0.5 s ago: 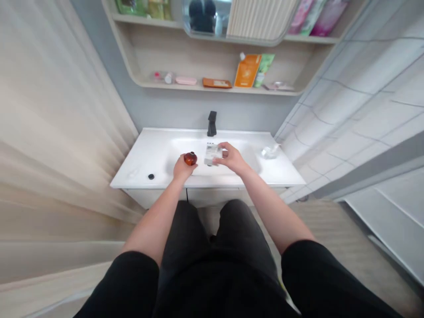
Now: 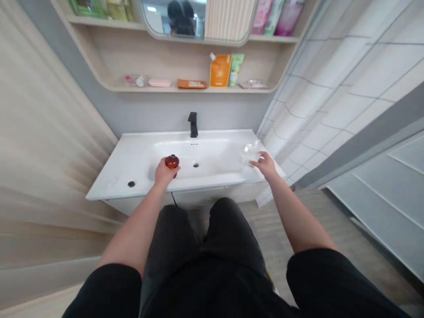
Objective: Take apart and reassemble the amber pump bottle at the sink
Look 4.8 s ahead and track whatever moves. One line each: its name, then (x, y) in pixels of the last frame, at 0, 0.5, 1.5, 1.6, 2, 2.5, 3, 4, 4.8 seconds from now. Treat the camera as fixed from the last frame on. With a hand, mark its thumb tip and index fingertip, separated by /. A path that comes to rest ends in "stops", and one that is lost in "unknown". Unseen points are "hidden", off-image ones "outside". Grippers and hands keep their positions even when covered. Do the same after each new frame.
amber bottle: (172, 163) (172, 162) (206, 185) (206, 189) (209, 190) (207, 197) (211, 199) (211, 203) (205, 205)
clear square bottle: (231, 161) (261, 165) stops
small black cap: (131, 184) (131, 184) (136, 180) (136, 180) (139, 178) (200, 183) (202, 190) (202, 190) (194, 201)
left hand: (179, 168)/(169, 159) (179, 168)/(169, 159) (147, 178)/(142, 169) (136, 182)/(131, 175) (146, 178)/(145, 177) (200, 182)/(195, 181) (209, 188)/(200, 190) (196, 202)/(191, 181) (203, 201)/(193, 185)

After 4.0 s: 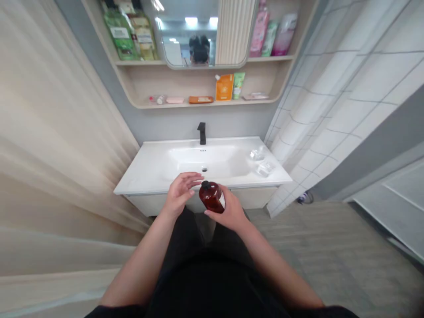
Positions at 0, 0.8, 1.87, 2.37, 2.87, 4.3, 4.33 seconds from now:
amber bottle: (212, 197) (207, 199) (292, 169) (284, 164) (283, 162) (276, 157) (276, 157)
small black cap: (205, 185) (195, 190) (302, 161) (290, 156) (289, 154) (282, 148) (282, 148)
left hand: (198, 192)/(195, 176) (204, 191)/(197, 180) (191, 178)/(187, 177) (191, 178)/(187, 181) stops
right hand: (205, 212)/(212, 185) (203, 208)/(208, 185) (282, 172)/(298, 168) (276, 167)/(286, 162) (277, 172)/(281, 165) (258, 171)/(269, 166) (256, 171)/(267, 166)

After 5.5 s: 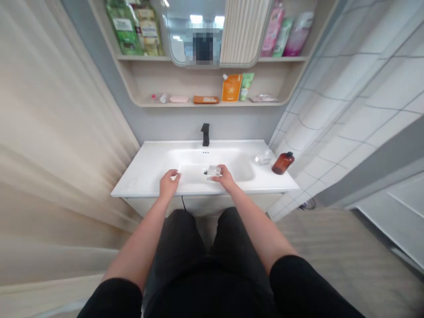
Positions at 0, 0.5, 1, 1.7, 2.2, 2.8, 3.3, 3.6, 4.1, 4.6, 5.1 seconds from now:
clear square bottle: (213, 172) (212, 174) (212, 174) (213, 176) (213, 176) (212, 177) (211, 176) (210, 177) (213, 179) (216, 172) (271, 172)
white pump head with tube: hidden (138, 180) (203, 161) (211, 168) (211, 169) (211, 170) (210, 170) (209, 170) (211, 170) (214, 167) (275, 168)
left hand: (177, 174)/(177, 171) (143, 181)/(141, 179) (206, 164)/(206, 159) (215, 171)/(215, 168) (209, 174)/(208, 164) (209, 172)/(206, 162) (207, 172)/(205, 161) (213, 174)/(208, 168) (214, 172)/(212, 171) (199, 179)/(193, 182) (197, 180)/(191, 184)
right hand: (210, 178)/(217, 168) (209, 179)/(215, 170) (208, 181)/(214, 170) (209, 181)/(214, 169) (209, 181)/(213, 170) (209, 183)/(213, 170) (209, 183)/(213, 171) (208, 183)/(212, 171) (209, 184)/(212, 171) (210, 177)/(218, 168) (263, 172)/(275, 171)

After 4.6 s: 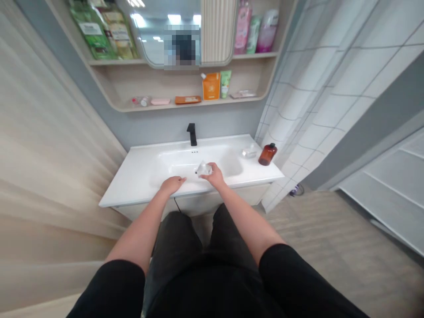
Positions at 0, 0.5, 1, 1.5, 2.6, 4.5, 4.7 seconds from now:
amber bottle: (268, 155) (268, 155) (268, 155) (268, 155) hidden (278, 167) (289, 161)
clear square bottle: (205, 170) (256, 165) stops
small black cap: (273, 145) (273, 145) (273, 145) (273, 145) hidden (132, 183) (133, 181)
white pump head with tube: (203, 166) (260, 160) (260, 159) (260, 159) hidden hidden hidden
left hand: (189, 179)/(184, 183) (188, 181)/(183, 185) (185, 180)/(182, 184) (185, 180)/(182, 184) (184, 180)/(182, 183) (139, 184)/(133, 182) unknown
right hand: (200, 176)/(207, 167) (250, 165)/(262, 163) (233, 168)/(234, 166) (212, 178)/(215, 174) unknown

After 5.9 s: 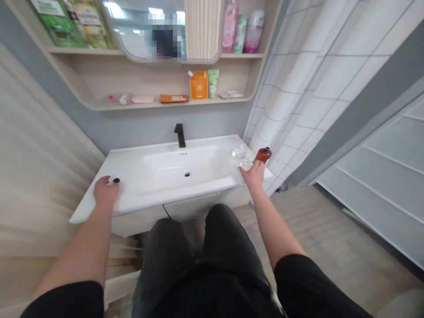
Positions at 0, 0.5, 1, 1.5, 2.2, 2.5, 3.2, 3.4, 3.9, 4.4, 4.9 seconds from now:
clear square bottle: (246, 164) (245, 164) (202, 171) (182, 178) stops
white pump head with tube: (109, 182) (109, 179) (164, 178) (180, 172) (181, 174) (181, 174) (181, 175) (181, 174) (180, 174) (180, 173) (174, 168)
left hand: (117, 182)/(110, 177) (114, 182)/(108, 177) (170, 177)/(169, 174) (184, 177)/(184, 171) (187, 176)/(184, 174) (187, 176)/(182, 175) (188, 178)/(181, 174) (187, 178)/(181, 173) (187, 178)/(181, 173) (186, 176)/(182, 172) (179, 167)/(179, 160)
right hand: (241, 166)/(251, 161) (239, 167)/(249, 160) (200, 175)/(205, 165) (183, 185)/(182, 173) stops

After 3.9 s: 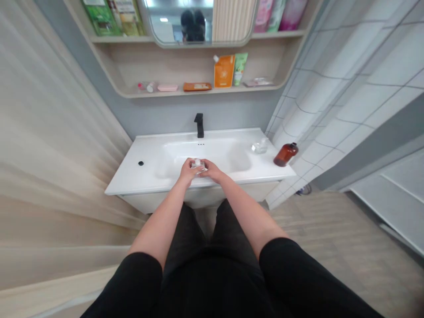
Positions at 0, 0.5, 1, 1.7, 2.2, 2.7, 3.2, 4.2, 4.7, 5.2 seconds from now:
amber bottle: (286, 155) (286, 155) (286, 155) (286, 155) (286, 155) (286, 155) (286, 155) (286, 155) (286, 155) (256, 156)
white pump head with tube: (197, 163) (197, 162) (192, 156) (192, 152) (182, 152) (123, 178) (124, 178) stops
left hand: (204, 167)/(197, 162) (202, 166)/(199, 161) (196, 156)/(197, 150) (196, 156)/(195, 147) (187, 154)/(183, 148) (128, 177)/(123, 179) (129, 178)/(123, 178) (203, 172)/(195, 162) (202, 172)/(194, 162) (200, 170)/(192, 161)
right hand: (198, 175)/(197, 163) (199, 175)/(198, 164) (199, 175)/(198, 163) (199, 174)/(198, 163) (198, 175)/(198, 163) (198, 174)/(198, 163) (198, 175)/(198, 163) (203, 163)/(207, 154) (281, 150)/(290, 147) (248, 159)/(257, 148)

